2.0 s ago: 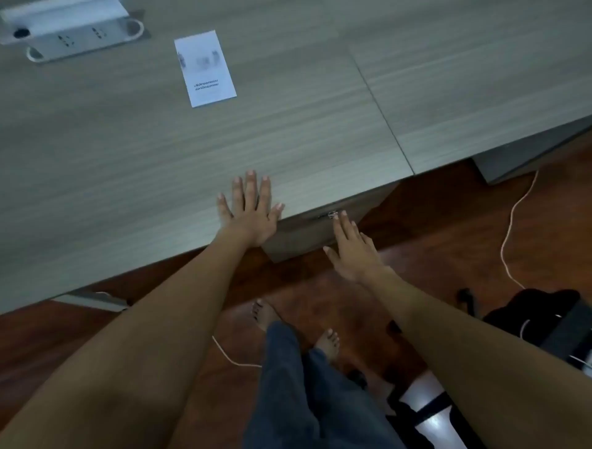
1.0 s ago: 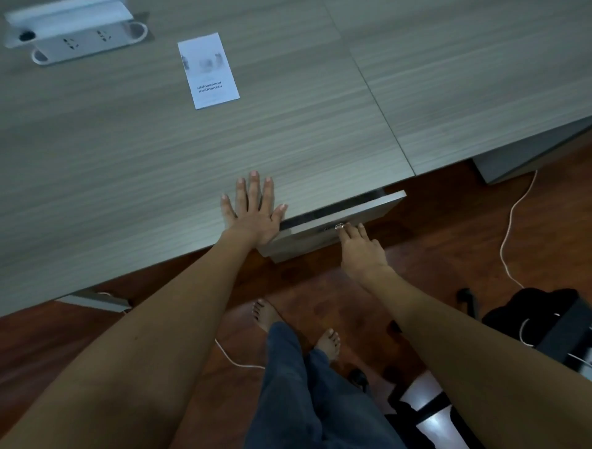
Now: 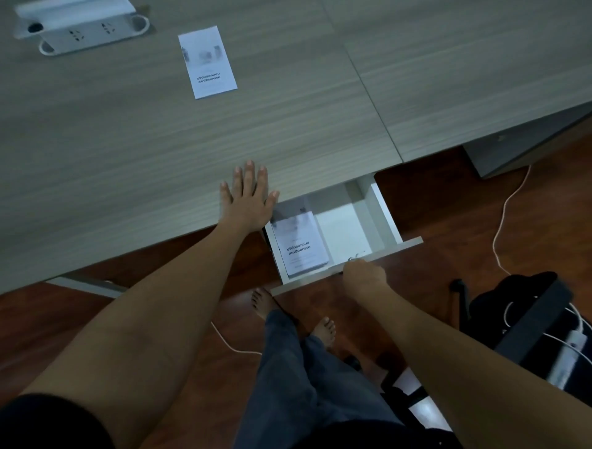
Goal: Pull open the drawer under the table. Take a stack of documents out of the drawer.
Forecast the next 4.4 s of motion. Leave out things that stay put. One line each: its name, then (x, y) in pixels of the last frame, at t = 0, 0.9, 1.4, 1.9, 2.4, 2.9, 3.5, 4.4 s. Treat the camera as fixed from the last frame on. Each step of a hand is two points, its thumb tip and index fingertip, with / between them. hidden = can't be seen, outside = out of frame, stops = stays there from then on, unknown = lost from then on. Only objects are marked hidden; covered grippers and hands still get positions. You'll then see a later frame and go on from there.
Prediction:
stack of white brochures: (300, 243) (300, 243) (305, 242) (302, 239) (300, 241) (310, 242) (319, 288) (242, 162)
left hand: (273, 191)/(260, 168) (281, 234)/(281, 237) (294, 243)/(295, 249) (293, 243)/(289, 244) (293, 243)/(290, 244) (291, 235)/(294, 241) (292, 254)/(284, 253) (194, 125)/(258, 128)
right hand: (354, 273)/(350, 271) (341, 236)/(350, 240) (326, 245)/(332, 244) (312, 239)/(324, 242) (303, 241)/(320, 239) (314, 237)/(322, 235) (325, 261)/(322, 270) (274, 146)/(267, 152)

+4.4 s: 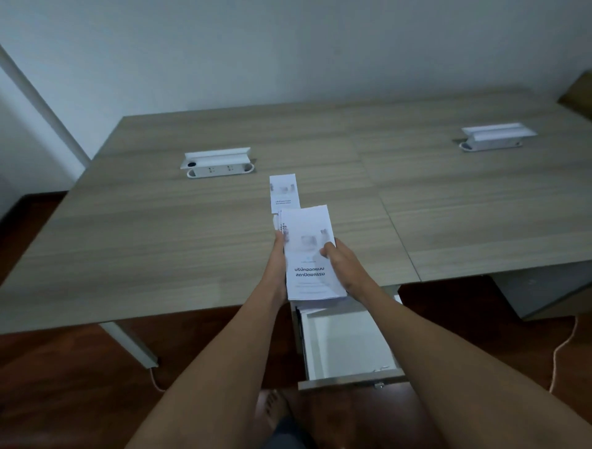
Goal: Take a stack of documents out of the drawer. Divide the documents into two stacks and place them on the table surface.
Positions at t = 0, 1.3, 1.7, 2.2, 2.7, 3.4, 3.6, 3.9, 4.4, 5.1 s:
stack of white brochures: (310, 254) (301, 236) (281, 213) (272, 196) (268, 191) (248, 188) (249, 186) (247, 190) (248, 194) (254, 197)
thin bunch of white brochures: hidden hidden hidden hidden hidden (275, 182) (280, 178) (289, 185) (286, 192) (282, 191)
left hand: (280, 231)/(316, 238) (273, 215)/(298, 221) (257, 198)/(276, 207) (259, 180)/(273, 189) (255, 181)/(267, 190) (246, 171)/(255, 180) (241, 171)/(250, 179) (237, 175)/(245, 183) (239, 180)/(248, 188) (245, 182)/(254, 190)
right hand: (324, 250)/(319, 253) (306, 222)/(316, 213) (287, 201)/(298, 193) (277, 184)/(286, 178) (276, 178)/(285, 172) (275, 178)/(284, 173) (280, 176)/(287, 168) (288, 181)/(297, 176) (285, 188)/(295, 183) (285, 181)/(296, 178)

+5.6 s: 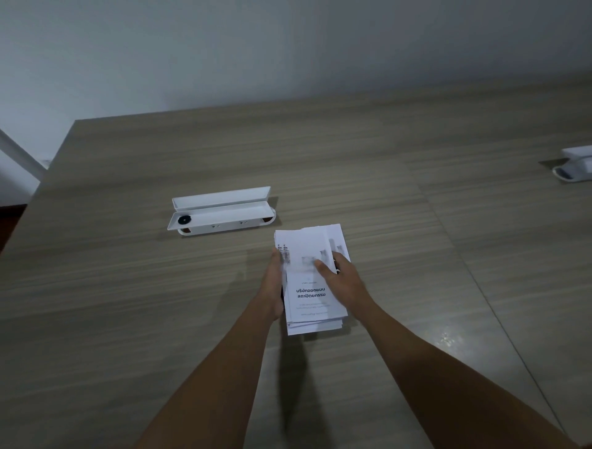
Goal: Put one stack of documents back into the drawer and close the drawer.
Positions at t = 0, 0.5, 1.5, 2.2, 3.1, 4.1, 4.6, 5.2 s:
stack of white brochures: (310, 280) (315, 280) (318, 283) (291, 328) (286, 321) (287, 314) (289, 308) (281, 269)
thin bunch of white brochures: hidden hidden hidden (331, 268) (331, 260) (340, 237) (340, 237) hidden
brochures with green tree cover: hidden hidden hidden (286, 278) (284, 278) (308, 277) (314, 274) (333, 258)
left hand: (282, 249)/(309, 259) (290, 253)/(311, 260) (293, 255)/(310, 262) (268, 259)/(282, 266) (265, 254)/(278, 259) (282, 257)/(302, 262) (289, 256)/(303, 259) (264, 249)/(272, 253)
right hand: (317, 258)/(319, 254) (321, 258)/(325, 247) (327, 263)/(335, 249) (333, 254)/(341, 247) (331, 252)/(341, 246) (317, 260)/(319, 257) (316, 260)/(325, 253) (337, 246)/(343, 240)

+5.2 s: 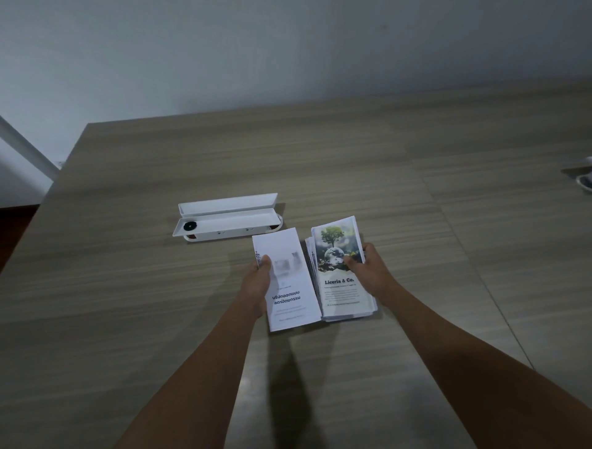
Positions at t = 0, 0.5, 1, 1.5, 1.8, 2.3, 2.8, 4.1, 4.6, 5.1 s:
stack of white brochures: (287, 280) (283, 280) (310, 295) outside hidden hidden hidden outside outside outside
brochures with green tree cover: (341, 268) (340, 275) (337, 273) (330, 255) stops
left hand: (269, 259)/(278, 262) (264, 264)/(274, 267) (283, 266)/(291, 271) (326, 303)/(336, 306) (364, 373)/(373, 368) outside outside outside outside outside
right hand: (345, 257)/(352, 251) (342, 266)/(351, 261) (343, 250)/(347, 257) (358, 309)/(357, 306) (405, 384)/(401, 378) outside outside outside outside outside

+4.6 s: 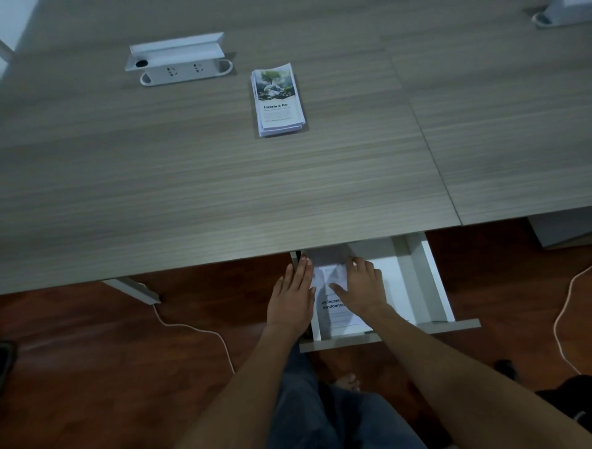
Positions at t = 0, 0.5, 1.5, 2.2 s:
white drawer with wood front: (387, 289) (377, 290) (376, 270) (377, 247)
left hand: (311, 286)/(306, 259) (295, 253)/(295, 229) (276, 234)/(253, 210) (276, 234)/(253, 210)
right hand: (332, 281)/(350, 258) (318, 353)/(307, 303) (324, 307)/(318, 239) (335, 249)/(316, 205)

